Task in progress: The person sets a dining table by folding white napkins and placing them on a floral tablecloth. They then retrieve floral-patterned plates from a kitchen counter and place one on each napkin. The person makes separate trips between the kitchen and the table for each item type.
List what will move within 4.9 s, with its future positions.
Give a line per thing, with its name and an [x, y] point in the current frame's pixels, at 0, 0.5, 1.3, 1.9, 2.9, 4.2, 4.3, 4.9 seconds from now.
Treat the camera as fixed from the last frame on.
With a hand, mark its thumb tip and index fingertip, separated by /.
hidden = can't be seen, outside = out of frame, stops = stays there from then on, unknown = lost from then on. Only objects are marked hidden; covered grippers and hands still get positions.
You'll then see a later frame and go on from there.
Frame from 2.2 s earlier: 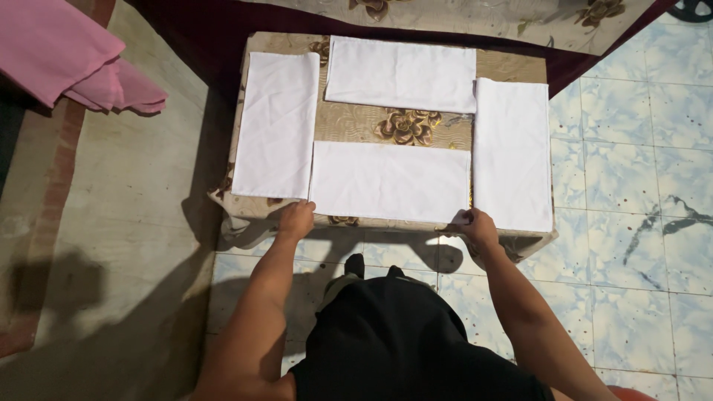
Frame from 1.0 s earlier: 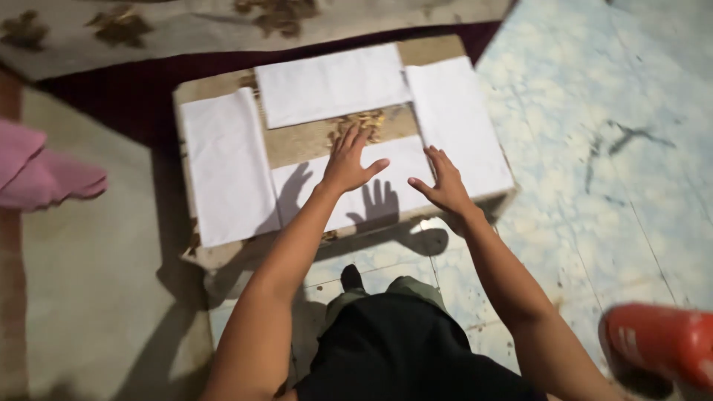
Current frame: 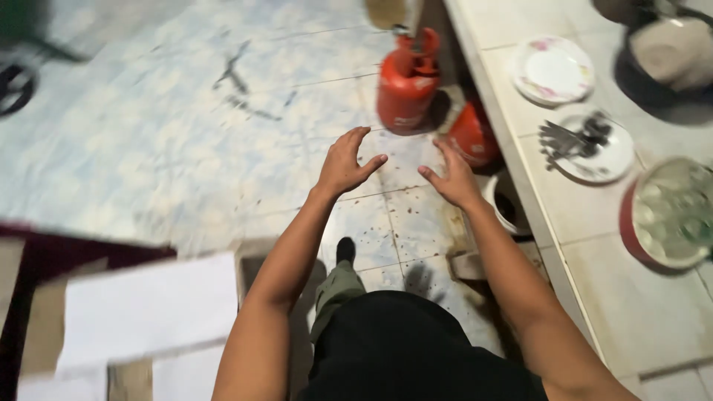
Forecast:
white floral plate: [554, 70] [554, 70] [547, 61] [552, 57] outside [168, 399] outside outside
left hand: [385, 158]/[369, 129] [455, 66]/[453, 58] [517, 53]/[514, 45] [527, 55]/[517, 41] outside outside outside outside
right hand: [418, 168]/[433, 138] [498, 103]/[517, 94] [564, 84]/[580, 85] [565, 73]/[581, 84] outside [166, 349]/[176, 340] [155, 376]/[164, 367] outside

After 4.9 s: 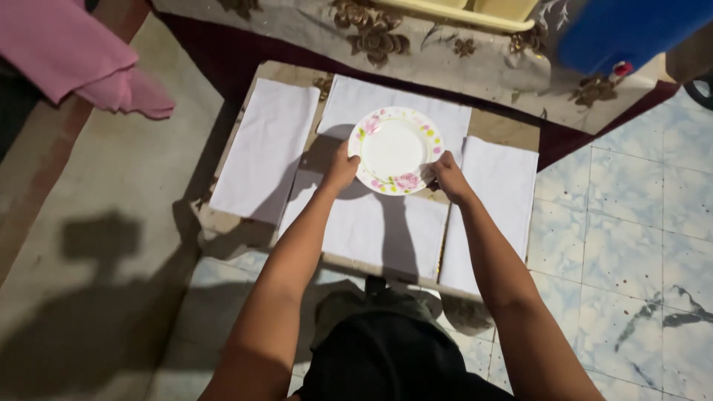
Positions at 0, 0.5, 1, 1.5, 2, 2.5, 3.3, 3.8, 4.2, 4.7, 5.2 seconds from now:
white floral plate: [396, 150] [400, 117] [405, 113] [406, 116] [411, 115] [406, 125] stops
left hand: [358, 156]/[355, 137] [365, 120]/[363, 109] [372, 118]/[371, 107] [374, 123]/[372, 107] [380, 128]/[382, 119] [397, 124]/[395, 107] [507, 285]/[516, 267] outside outside outside outside
right hand: [431, 163]/[433, 162] [427, 135]/[429, 136] [432, 131]/[433, 130] [431, 139]/[436, 134] [431, 140]/[445, 128] [439, 141]/[453, 138] [532, 337]/[554, 331] outside outside outside outside

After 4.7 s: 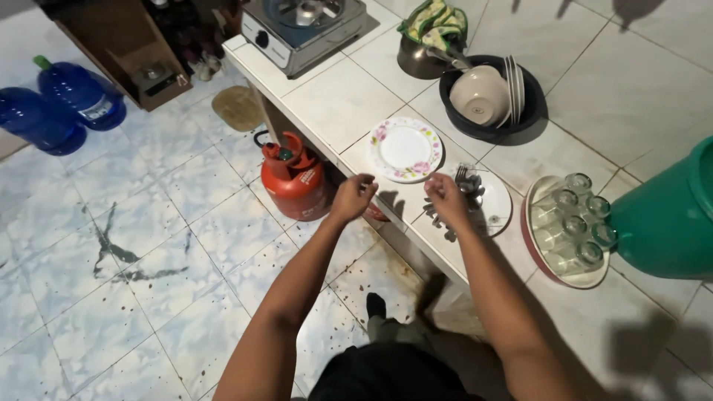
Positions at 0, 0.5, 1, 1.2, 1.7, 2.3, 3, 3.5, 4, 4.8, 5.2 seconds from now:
white floral plate: [404, 149] [403, 148] [407, 150] [408, 149] [393, 124] [273, 179] outside outside outside outside outside
left hand: [376, 182]/[373, 175] [371, 155]/[367, 148] [377, 154]/[368, 149] [379, 153]/[369, 150] [359, 126]/[353, 125] [239, 207]/[229, 203] outside outside outside outside outside
right hand: [424, 184]/[430, 172] [429, 151]/[435, 146] [435, 153]/[440, 154] [437, 149]/[442, 150] [420, 121]/[429, 120] [304, 152]/[306, 154] outside outside outside outside outside

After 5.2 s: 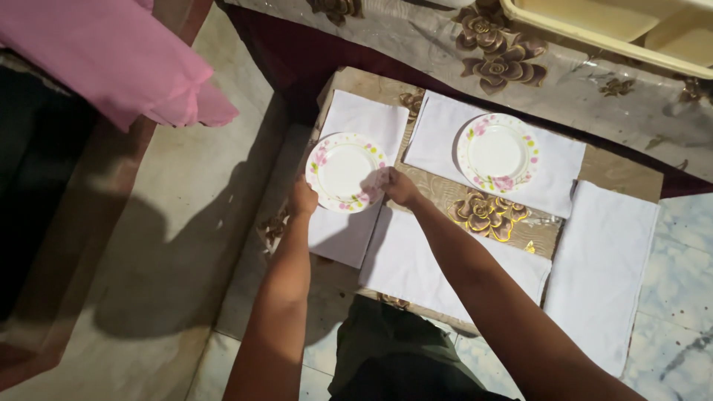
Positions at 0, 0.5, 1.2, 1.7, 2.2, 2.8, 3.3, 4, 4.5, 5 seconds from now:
left hand: [308, 183]/[307, 176] [309, 184]/[310, 180] [419, 162]/[411, 145] [668, 356]/[668, 320] outside outside outside outside outside outside
right hand: [376, 187]/[377, 176] [379, 187]/[379, 177] [491, 200]/[503, 183] outside outside outside outside outside outside outside

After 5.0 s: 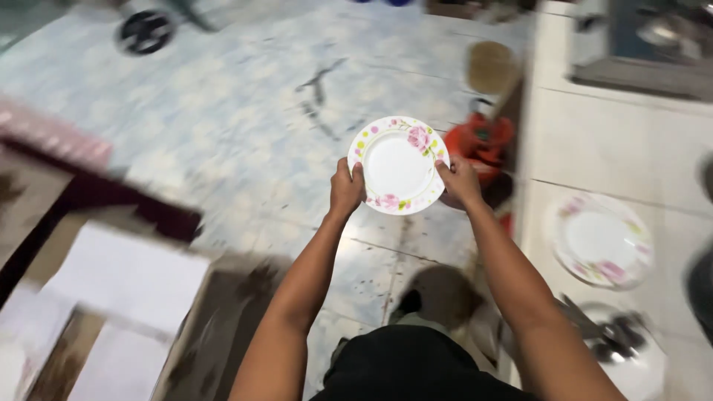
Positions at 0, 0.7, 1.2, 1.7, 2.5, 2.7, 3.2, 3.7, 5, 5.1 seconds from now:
white floral plate: [398, 165] [155, 313] [80, 366] [60, 335] [98, 286] [105, 278] [110, 271] [119, 267] [116, 276] [116, 276]
left hand: [357, 164]/[355, 163] [116, 351]/[116, 346] outside [41, 385]/[37, 379] [74, 322]/[65, 314] [80, 313]/[70, 307] [89, 304]/[83, 300] [103, 302]/[101, 294] [122, 240]/[120, 216] [167, 232]/[166, 206]
right hand: [437, 161]/[440, 168] [178, 283]/[194, 283] [88, 327]/[112, 321] [68, 300]/[91, 293] [123, 259]/[126, 255] [135, 252]/[137, 251] [143, 252]/[141, 240] [145, 246]/[144, 233] [179, 235]/[199, 206] [228, 235]/[249, 207]

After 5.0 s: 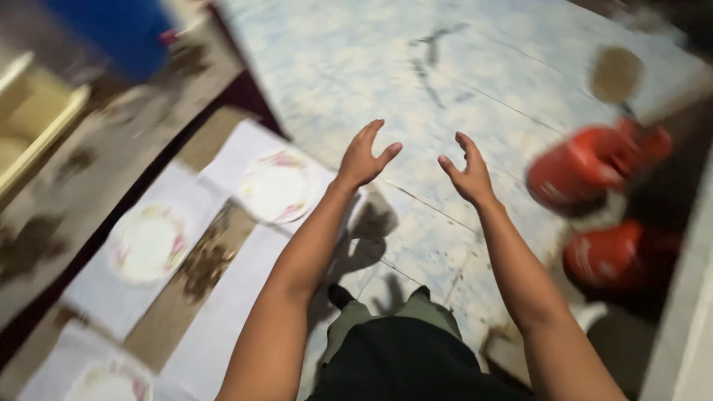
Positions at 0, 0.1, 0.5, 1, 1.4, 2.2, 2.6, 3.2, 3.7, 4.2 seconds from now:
white floral plate: hidden hidden outside outside outside outside [593, 155] [347, 271] [250, 330] [219, 323]
left hand: [401, 147]/[383, 123] [455, 152]/[438, 125] [668, 202]/[656, 172] outside outside outside [564, 155]/[537, 141] [312, 292]/[289, 286] [225, 361]/[204, 361] [202, 354]/[183, 357]
right hand: [440, 158]/[458, 134] [494, 171]/[515, 149] [704, 244]/outside outside outside outside [619, 150]/[620, 145] [374, 248]/[365, 220] [268, 301]/[258, 272] [242, 301]/[224, 276]

